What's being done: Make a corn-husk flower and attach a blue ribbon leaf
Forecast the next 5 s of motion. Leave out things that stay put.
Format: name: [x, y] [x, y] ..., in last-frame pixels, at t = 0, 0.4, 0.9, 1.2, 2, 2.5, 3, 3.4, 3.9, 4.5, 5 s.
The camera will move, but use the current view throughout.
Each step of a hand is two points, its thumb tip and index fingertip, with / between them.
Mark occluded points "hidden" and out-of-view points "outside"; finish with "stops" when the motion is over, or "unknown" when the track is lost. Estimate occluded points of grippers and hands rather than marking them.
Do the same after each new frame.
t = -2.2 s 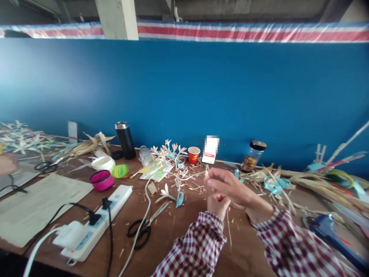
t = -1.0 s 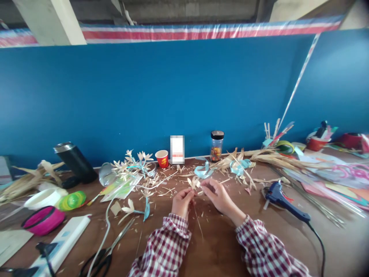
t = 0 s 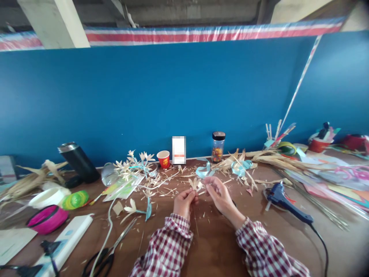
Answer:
right hand: [207, 186]/[205, 182] [200, 192]/[199, 192] [202, 188]/[203, 193] [201, 189]/[203, 193] [202, 189]/[204, 193] [204, 187]/[207, 189] [207, 188]/[208, 188] [206, 187]/[204, 184] [205, 187]/[205, 188] [203, 188]/[206, 189] [202, 188]/[205, 191]

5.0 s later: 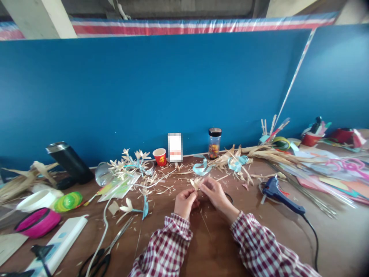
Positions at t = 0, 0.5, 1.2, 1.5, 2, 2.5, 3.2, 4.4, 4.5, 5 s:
right hand: [199, 185]/[202, 187] [200, 184]/[203, 186] [199, 185]/[202, 186] [199, 185]/[202, 186] [199, 186]/[201, 187] [197, 187]/[198, 187] [198, 187]/[198, 189] stops

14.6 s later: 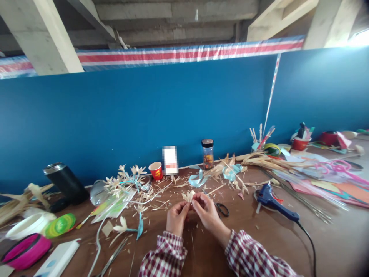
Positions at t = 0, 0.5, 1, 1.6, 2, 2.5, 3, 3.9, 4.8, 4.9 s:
right hand: [192, 200]/[192, 201] [192, 200]/[190, 202] [192, 200]/[192, 203] [193, 201]/[192, 202] [193, 202]/[192, 203] [193, 204]/[193, 205] [192, 205]/[191, 205] [190, 206]/[191, 206] [193, 200]/[192, 195] [198, 198]/[195, 193]

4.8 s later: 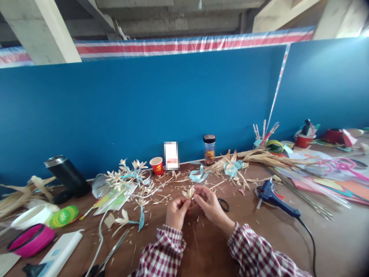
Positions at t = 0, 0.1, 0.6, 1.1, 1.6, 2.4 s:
right hand: [194, 195]/[193, 190] [199, 193]/[196, 188] [199, 194]/[194, 194] [199, 194]/[195, 196] [197, 196]/[194, 198] [195, 198]/[196, 200]

